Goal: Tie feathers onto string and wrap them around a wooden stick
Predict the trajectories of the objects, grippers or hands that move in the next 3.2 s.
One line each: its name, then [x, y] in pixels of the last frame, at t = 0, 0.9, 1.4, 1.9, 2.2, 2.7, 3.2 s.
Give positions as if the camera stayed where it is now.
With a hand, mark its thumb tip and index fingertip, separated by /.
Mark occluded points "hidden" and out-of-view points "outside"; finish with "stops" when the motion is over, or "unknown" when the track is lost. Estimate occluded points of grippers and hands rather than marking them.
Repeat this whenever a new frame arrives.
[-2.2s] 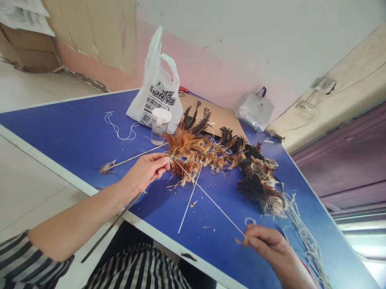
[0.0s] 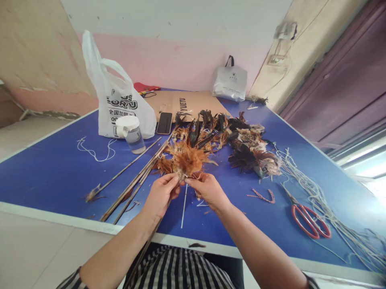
wooden stick with orange and black feathers: [183, 171] [166, 158] [165, 154] [164, 157] [165, 156] [168, 160] [171, 160]
white string: [201, 202] [197, 196] [186, 167] [195, 185] stops
left hand: [182, 177]/[183, 179] [169, 165]/[168, 165] [165, 161]/[165, 159] [164, 167]/[162, 163] [165, 165]/[166, 162] [169, 165]/[171, 162] [171, 166]/[173, 164]
right hand: [186, 179]/[184, 181] [196, 165]/[196, 176] [190, 169]/[191, 171] [184, 168]/[188, 171] [192, 165]/[192, 169] [170, 167]/[172, 169] [174, 164]/[175, 166]

